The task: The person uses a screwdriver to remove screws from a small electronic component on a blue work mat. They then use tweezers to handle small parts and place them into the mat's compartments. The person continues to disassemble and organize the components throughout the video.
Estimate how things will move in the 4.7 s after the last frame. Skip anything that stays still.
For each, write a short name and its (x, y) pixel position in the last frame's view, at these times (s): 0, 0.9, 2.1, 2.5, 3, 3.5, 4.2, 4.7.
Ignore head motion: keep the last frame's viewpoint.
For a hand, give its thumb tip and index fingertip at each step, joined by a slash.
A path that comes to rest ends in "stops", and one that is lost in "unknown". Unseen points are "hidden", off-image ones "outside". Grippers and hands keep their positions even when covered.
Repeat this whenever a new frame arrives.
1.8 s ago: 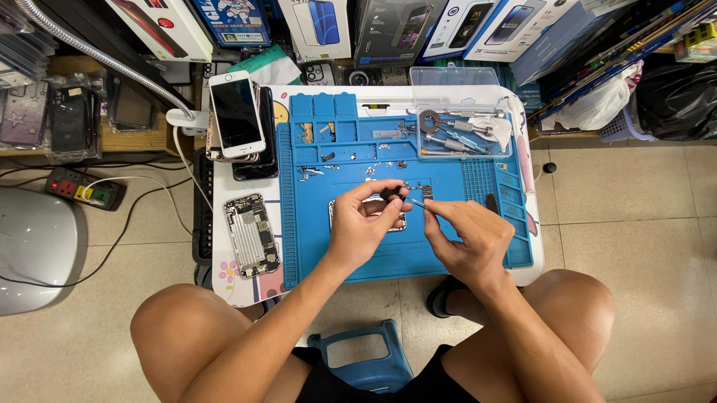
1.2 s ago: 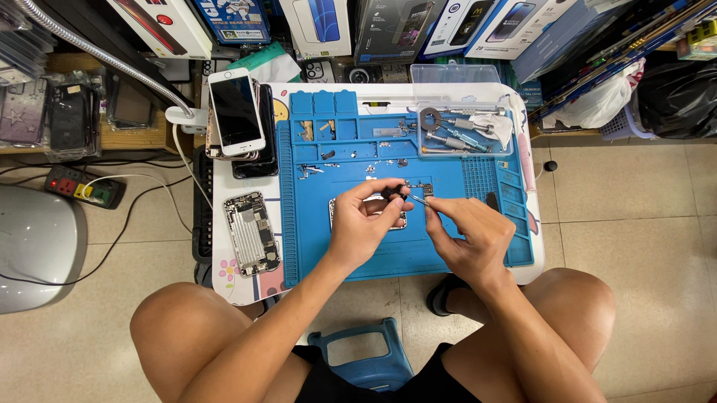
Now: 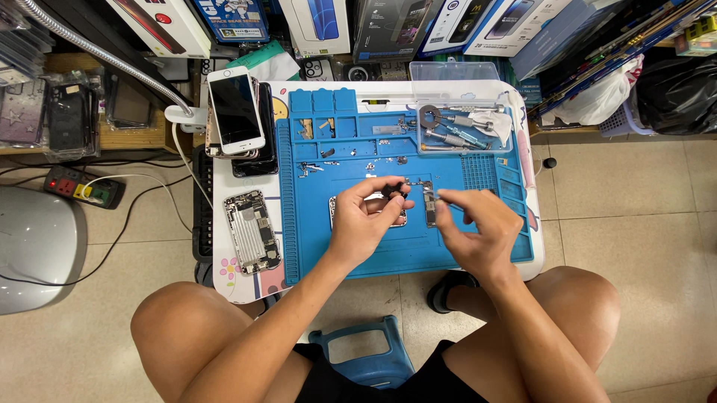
small black phone component: (393, 191) (384, 193) (389, 188) (410, 178) (395, 198) (390, 198) stops
metal tweezers: (441, 200) (482, 214) (485, 227) stops
left hand: (403, 201)/(404, 181) (391, 201)/(396, 182) (397, 193)/(391, 192) (397, 212)/(393, 193) (382, 215)/(383, 196) (382, 215)/(379, 206) stops
right hand: (439, 197)/(436, 196) (479, 216)/(485, 212) (395, 202)/(397, 188) (423, 184)/(418, 176) (414, 201)/(408, 200) (404, 200)/(398, 203) (405, 202)/(399, 204) (401, 198)/(396, 200)

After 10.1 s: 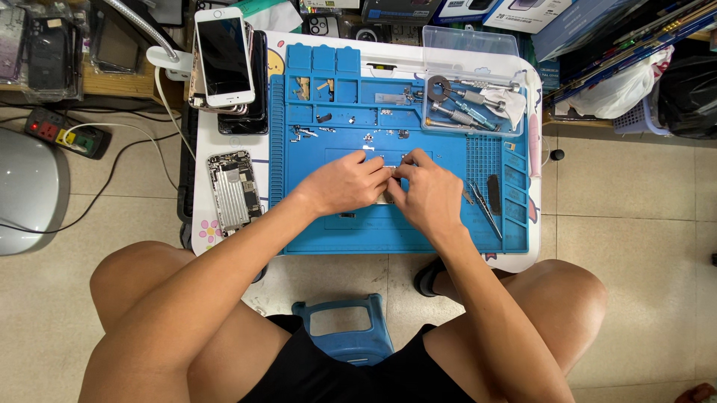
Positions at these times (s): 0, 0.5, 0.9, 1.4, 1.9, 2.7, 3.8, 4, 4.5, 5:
right hand: (389, 175)/(396, 180) (390, 176)/(394, 179) (389, 176)/(393, 178) (386, 178)/(391, 178) (388, 177)/(391, 178) (406, 173)/(397, 169) (394, 177)/(393, 167) (395, 176)/(395, 169) (455, 122)/(451, 122) (484, 120)/(485, 119)

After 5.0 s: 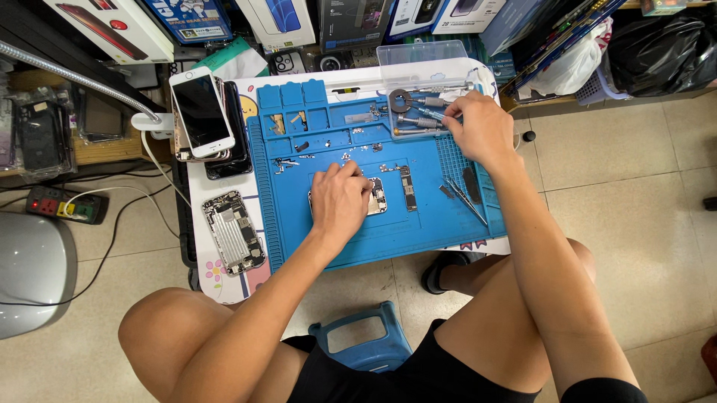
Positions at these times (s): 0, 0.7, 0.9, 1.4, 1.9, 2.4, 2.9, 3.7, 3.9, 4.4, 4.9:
blue precision screwdriver: (440, 116) (478, 193) (478, 210) (507, 199) (465, 215) (457, 215) (469, 196) (444, 188) (451, 186) (450, 193) (448, 191)
left hand: (368, 189)/(370, 191) (368, 188)/(373, 188) (369, 187)/(372, 188) (369, 189)/(374, 190) (374, 191)/(376, 192) (373, 197)/(376, 192) (379, 196)/(380, 190) (398, 194)/(400, 187) (399, 196)/(400, 189) (402, 199)/(404, 191) (404, 202)/(403, 187)
right hand: (447, 120)/(449, 118) (463, 190)/(470, 195) (451, 204)/(460, 210) (500, 181)/(480, 195) (439, 201)/(434, 222) (435, 201)/(437, 226) (457, 177)/(444, 198) (428, 180)/(423, 186) (437, 179)/(430, 185) (427, 187)/(423, 193) (425, 186)/(420, 192)

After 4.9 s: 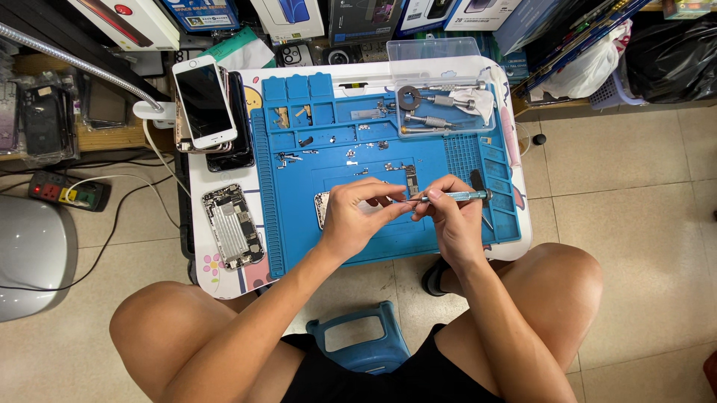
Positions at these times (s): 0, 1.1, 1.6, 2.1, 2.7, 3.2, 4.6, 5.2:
blue precision screwdriver: (455, 196) (411, 170) (410, 169) (409, 170) (407, 171) (406, 171) (422, 169) (424, 170)
left hand: (409, 206)/(408, 191) (375, 193)/(374, 196) (375, 192)/(379, 194) stops
right hand: (431, 190)/(426, 196) (391, 167)/(395, 177) (391, 166)/(395, 178) (389, 168)/(395, 180) (387, 171)/(394, 180) (386, 171)/(395, 181) (396, 165)/(399, 175) (397, 171)/(397, 175)

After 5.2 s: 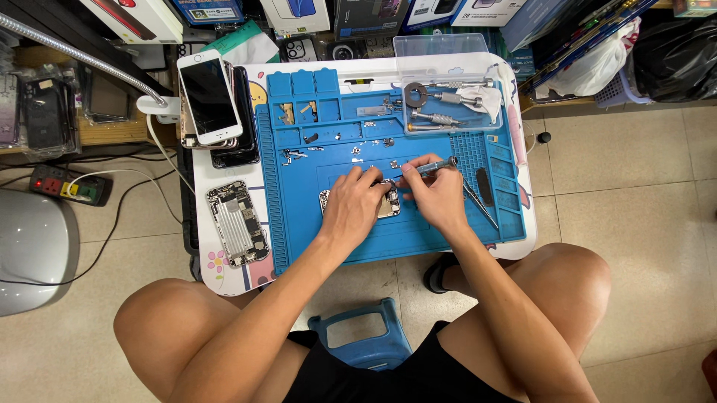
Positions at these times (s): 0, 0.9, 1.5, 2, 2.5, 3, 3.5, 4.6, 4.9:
blue precision screwdriver: (431, 167) (435, 166) (456, 160) (452, 164) (456, 165) (455, 166) (459, 155) (418, 169) (417, 168)
left hand: (383, 190)/(387, 192) (386, 187)/(387, 187) (408, 175)/(407, 162) (407, 176)/(407, 167) (405, 176)/(406, 168) (403, 177)/(404, 169) (384, 206)/(385, 194) (381, 190)/(385, 193) (381, 191)/(385, 193)
right hand: (404, 168)/(404, 172) (409, 165)/(408, 170) (435, 150)/(426, 159) (431, 157)/(424, 165) (430, 160)/(426, 168) (427, 160)/(423, 168) (433, 147)/(428, 157) (399, 169)/(404, 176) (400, 169)/(404, 177)

